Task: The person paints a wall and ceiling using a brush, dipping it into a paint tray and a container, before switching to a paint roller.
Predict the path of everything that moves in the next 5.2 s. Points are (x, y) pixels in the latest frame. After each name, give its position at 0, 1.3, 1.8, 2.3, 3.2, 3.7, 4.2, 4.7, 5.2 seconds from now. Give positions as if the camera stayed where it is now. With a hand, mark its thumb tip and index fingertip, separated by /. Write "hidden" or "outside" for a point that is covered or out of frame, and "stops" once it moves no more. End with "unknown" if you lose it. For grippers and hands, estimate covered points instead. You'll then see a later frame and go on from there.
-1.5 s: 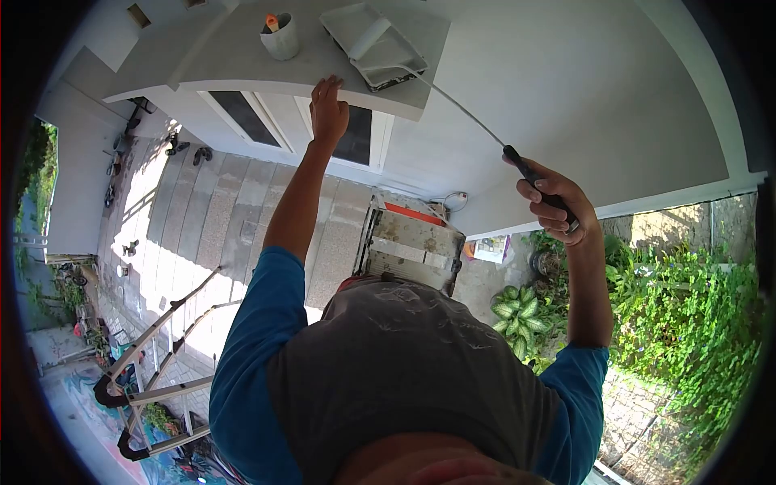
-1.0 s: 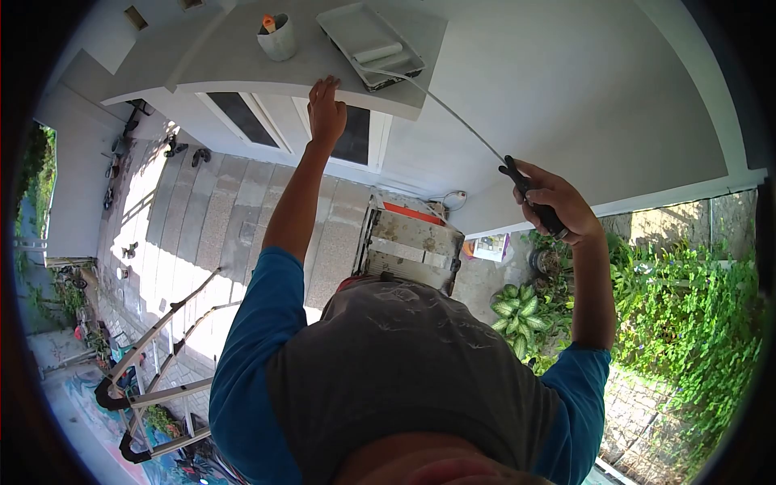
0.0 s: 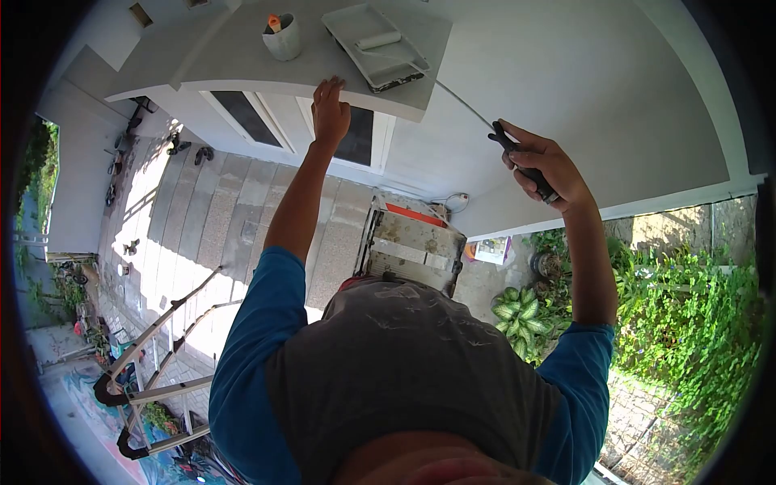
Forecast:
long paint roller with black handle: (466, 104) (493, 86) (476, 102) (474, 101) (457, 91) (470, 97) (478, 113) (553, 195) (632, 319)
left hand: (341, 103)/(343, 82) (341, 102)/(343, 81) (340, 103)/(343, 82) (340, 103)/(343, 82) (341, 103)/(344, 81) (339, 103)/(343, 82) (339, 102)/(343, 81) (348, 87)/(346, 74) (495, 164)/(504, 161)
right hand: (514, 159)/(502, 126) (564, 152)/(556, 122) (557, 170)/(553, 124) (553, 180)/(528, 137) (514, 158)/(500, 117) (523, 173)/(503, 145) (538, 199)/(505, 176) (536, 297)/(539, 267) (578, 361)/(590, 352)

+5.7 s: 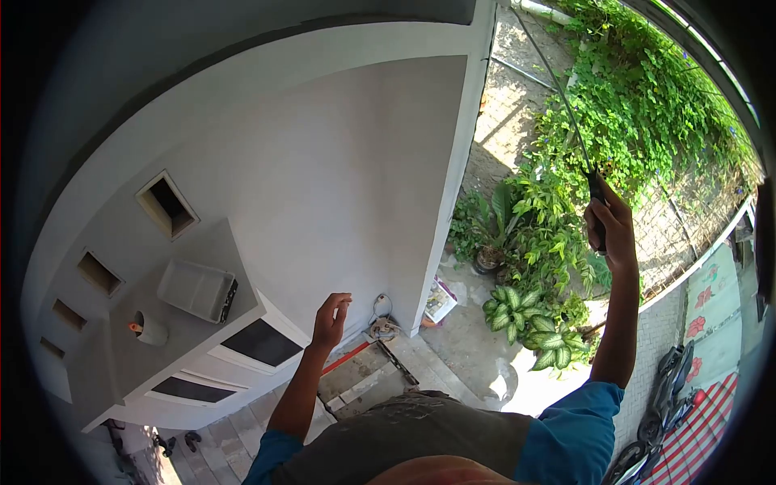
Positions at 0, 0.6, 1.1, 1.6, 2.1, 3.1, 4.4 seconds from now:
long paint roller with black handle: (570, 113) outside outside outside (282, 4) outside outside
left hand: (345, 304)/(349, 297) (337, 307)/(337, 298) (326, 305)/(326, 296) (320, 304)/(321, 296) (312, 306)/(316, 299) stops
right hand: (592, 200)/(592, 173) (446, 33)/(439, 24) outside/(360, 7) (324, 11)/(328, 15) (316, 10)/(314, 5) outside outside

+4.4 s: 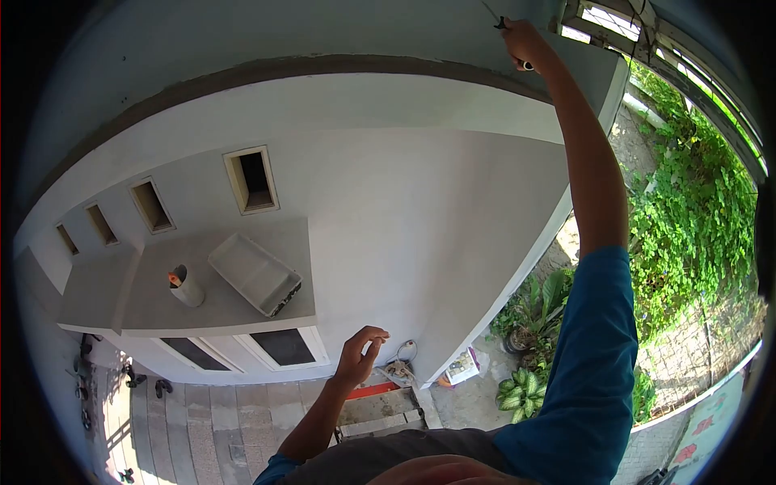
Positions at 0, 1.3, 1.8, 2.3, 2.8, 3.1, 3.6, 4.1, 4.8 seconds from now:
long paint roller with black handle: (489, 8) (501, 16) (507, 52) outside outside (465, 0) (488, 19) (454, 49) (460, 44)
left hand: (380, 340)/(386, 336) (385, 340)/(390, 335) (386, 340)/(392, 336) (391, 337)/(396, 332) (385, 340)/(392, 335) (382, 339)/(388, 335) (386, 340)/(392, 336) (394, 348)/(401, 344) (390, 348)/(397, 343)
right hand: (498, 32)/(499, 36) (517, 40)/(513, 36) (536, 78)/(531, 64) (498, 6)/outside (480, 20)/(477, 11) (478, 24)/(476, 15) outside/(468, 8) (484, 75)/(483, 81) (487, 70)/(483, 59)

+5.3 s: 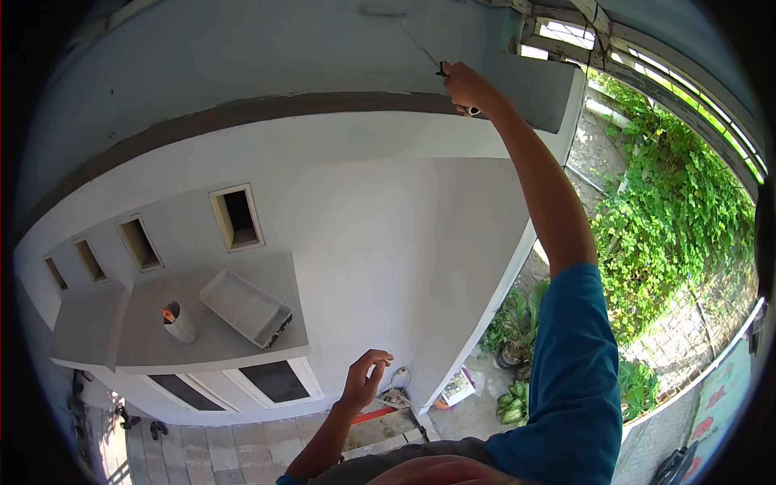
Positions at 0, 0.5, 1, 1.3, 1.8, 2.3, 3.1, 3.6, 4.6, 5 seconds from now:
long paint roller with black handle: (424, 51) (432, 37) (441, 85) (454, 33) (461, 69) (471, 78) (480, 89) (486, 61) (487, 76) (489, 109)
right hand: (447, 82)/(443, 73) (446, 60)/(447, 63) (469, 104)/(466, 98) (458, 46)/(459, 54) (485, 89)/(481, 82) (499, 98)/(494, 91) (509, 107)/(504, 96) (496, 66)/(496, 72) (499, 87)/(494, 82) (519, 123)/(511, 110)

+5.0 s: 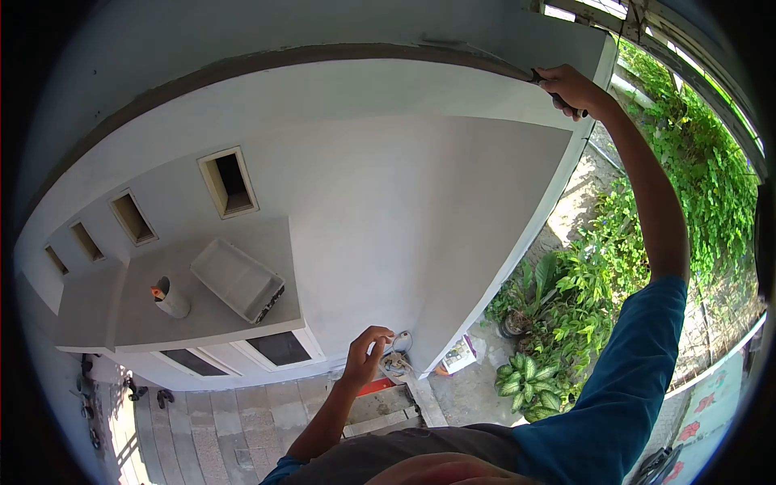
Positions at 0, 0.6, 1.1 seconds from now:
long paint roller with black handle: (509, 65) (523, 10) (502, 30)
right hand: (544, 85)/(535, 69) (518, 11)/(524, 20) (519, 48)/(513, 33)

